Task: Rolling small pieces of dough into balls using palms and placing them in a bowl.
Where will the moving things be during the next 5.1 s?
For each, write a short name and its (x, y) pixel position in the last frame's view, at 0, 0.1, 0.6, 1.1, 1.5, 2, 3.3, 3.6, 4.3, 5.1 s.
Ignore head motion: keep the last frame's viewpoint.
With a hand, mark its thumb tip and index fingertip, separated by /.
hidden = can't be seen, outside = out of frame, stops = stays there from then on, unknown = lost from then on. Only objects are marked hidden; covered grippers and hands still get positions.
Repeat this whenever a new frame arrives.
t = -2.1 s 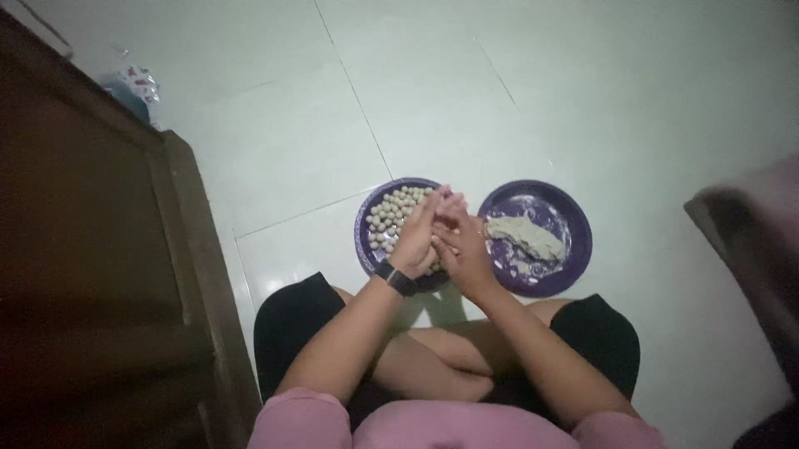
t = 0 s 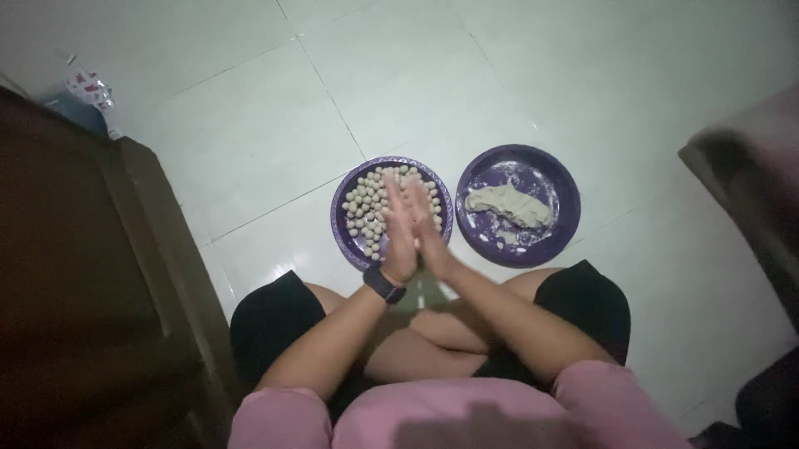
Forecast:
left hand: (386, 212)/(392, 172) (399, 221)/(408, 181) (385, 215)/(391, 175) unknown
right hand: (443, 198)/(427, 163) (450, 190)/(433, 157) (429, 211)/(409, 176) (445, 205)/(421, 166) (439, 217)/(415, 173) (439, 206)/(421, 169) (426, 217)/(428, 173) (440, 196)/(438, 161) (449, 201)/(441, 159) (433, 216)/(428, 168)

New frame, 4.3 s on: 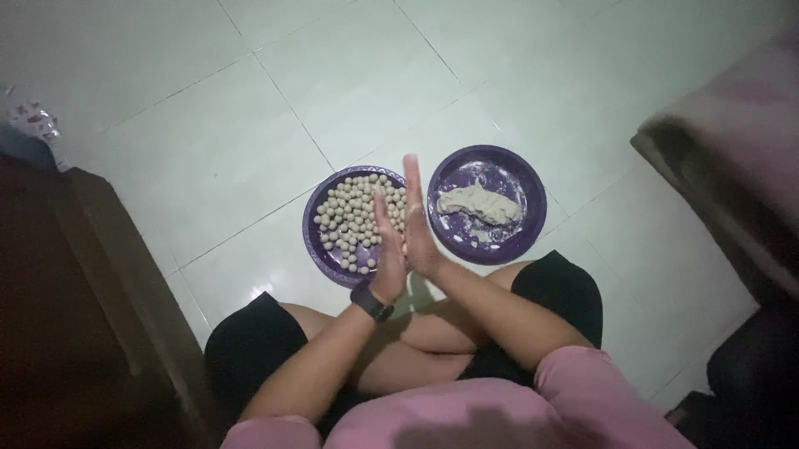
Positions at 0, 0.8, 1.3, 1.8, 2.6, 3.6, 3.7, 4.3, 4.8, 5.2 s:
left hand: (379, 227)/(372, 190) (350, 217)/(351, 178) (358, 226)/(363, 182) (377, 211)/(365, 173) (367, 232)/(358, 175) (356, 227)/(354, 172) (367, 232)/(367, 179) (358, 222)/(356, 169) (365, 226)/(365, 173) (356, 203)/(370, 205)
right hand: (414, 202)/(404, 160) (400, 217)/(392, 170) (392, 228)/(397, 172) (414, 223)/(394, 170) (416, 229)/(398, 174) (414, 236)/(404, 186) (419, 213)/(409, 165) (413, 204)/(404, 159) (413, 210)/(396, 157) (397, 205)/(389, 188)

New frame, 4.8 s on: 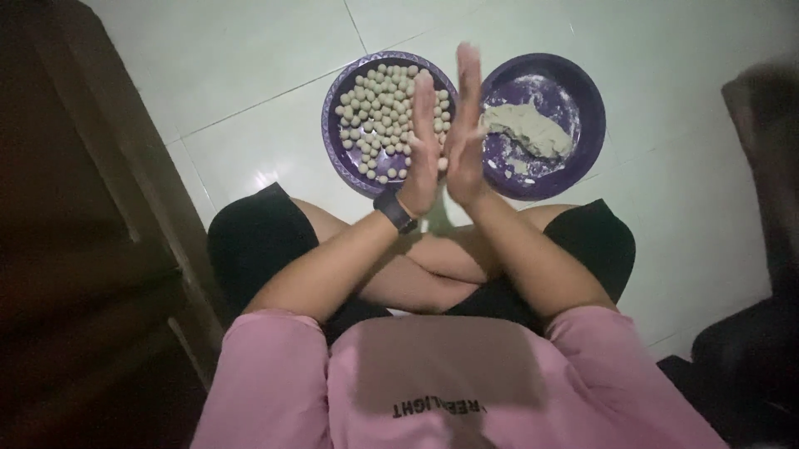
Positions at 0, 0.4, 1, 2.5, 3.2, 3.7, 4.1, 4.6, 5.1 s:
small dough ball: hidden hidden hidden hidden (534, 138) (532, 97) (439, 102) (441, 101) hidden
left hand: (411, 143)/(418, 78) (394, 117)/(408, 122) (429, 133)/(420, 136) (522, 134)/(517, 137) (529, 142)/(526, 140) (525, 105)/(524, 99) (437, 99)/(412, 92) (452, 105)/(421, 60) (399, 69)/(428, 52)
right hand: (473, 134)/(466, 63) (443, 127)/(436, 106) (434, 98)/(432, 91) (542, 136)/(541, 142) (535, 145)/(542, 142) (535, 112)/(533, 98) (441, 111)/(447, 102) (436, 126)/(441, 87) (417, 127)/(424, 106)

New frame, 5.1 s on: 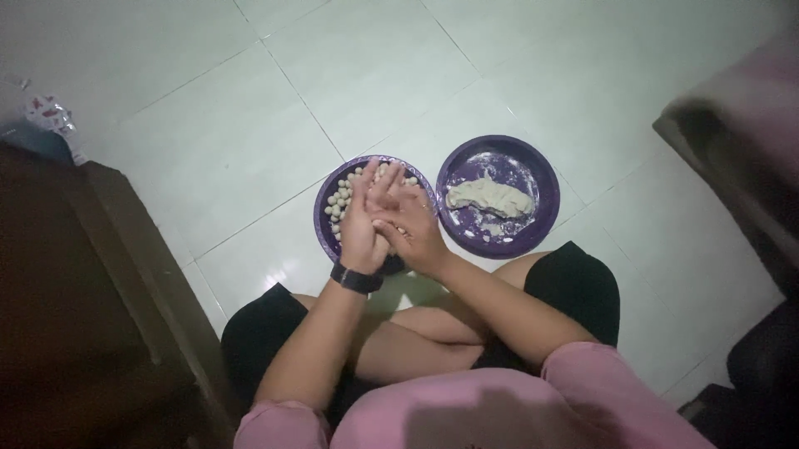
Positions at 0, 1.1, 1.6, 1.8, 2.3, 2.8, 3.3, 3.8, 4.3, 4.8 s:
small dough ball: hidden (412, 237) (398, 243) (405, 237) (401, 237) (400, 242) (405, 234) (394, 242) (406, 238) (391, 241)
left hand: (352, 178)/(375, 158) (376, 219)/(374, 178) (356, 213)/(355, 166) (370, 223)/(357, 175) (362, 226)/(354, 171) (371, 226)/(367, 171) (365, 228)/(365, 170) (358, 223)/(359, 165) (370, 236)/(369, 180) (351, 221)/(353, 166)
right hand: (376, 219)/(378, 202) (434, 179)/(423, 138) (450, 174)/(409, 145) (438, 179)/(404, 151) (422, 202)/(405, 156) (429, 222)/(411, 158) (425, 213)/(411, 153) (426, 218)/(408, 159) (421, 205)/(410, 157) (421, 199)/(414, 151)

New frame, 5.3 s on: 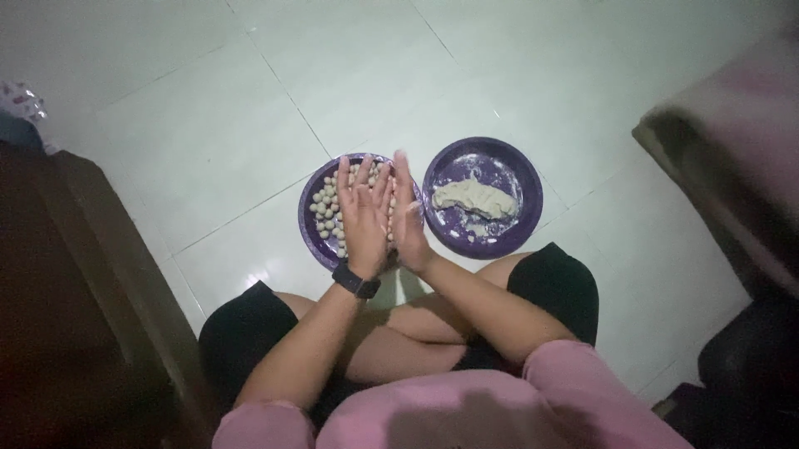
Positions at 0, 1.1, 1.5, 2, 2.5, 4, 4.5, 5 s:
left hand: (361, 186)/(341, 159) (365, 229)/(343, 168) (372, 226)/(356, 171) (366, 222)/(342, 166) (371, 225)/(357, 172) (359, 221)/(350, 166) (373, 226)/(360, 166) (355, 223)/(347, 166)
right hand: (422, 195)/(417, 150) (416, 188)/(400, 149) (415, 191)/(401, 152) (401, 219)/(389, 174) (406, 195)/(393, 149) (400, 211)/(389, 164) (407, 207)/(394, 158) (402, 211)/(388, 160)

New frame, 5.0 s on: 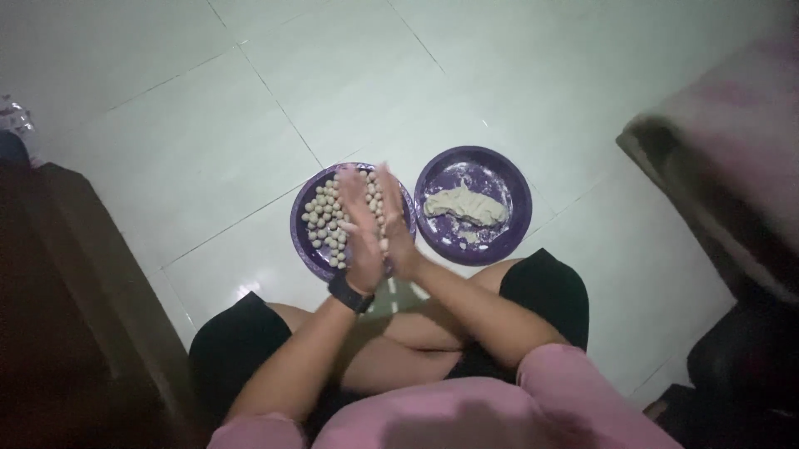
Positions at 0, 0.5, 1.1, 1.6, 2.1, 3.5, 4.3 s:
left hand: (347, 232)/(340, 176) (356, 226)/(348, 176) (356, 224)/(351, 172) (331, 218)/(345, 171) (368, 247)/(360, 178) (340, 213)/(337, 161) (364, 196)/(357, 198)
right hand: (394, 220)/(380, 170) (403, 226)/(390, 162) (412, 215)/(393, 154) (394, 225)/(373, 174) (419, 223)/(399, 155) (391, 224)/(374, 176) (366, 188)/(363, 181)

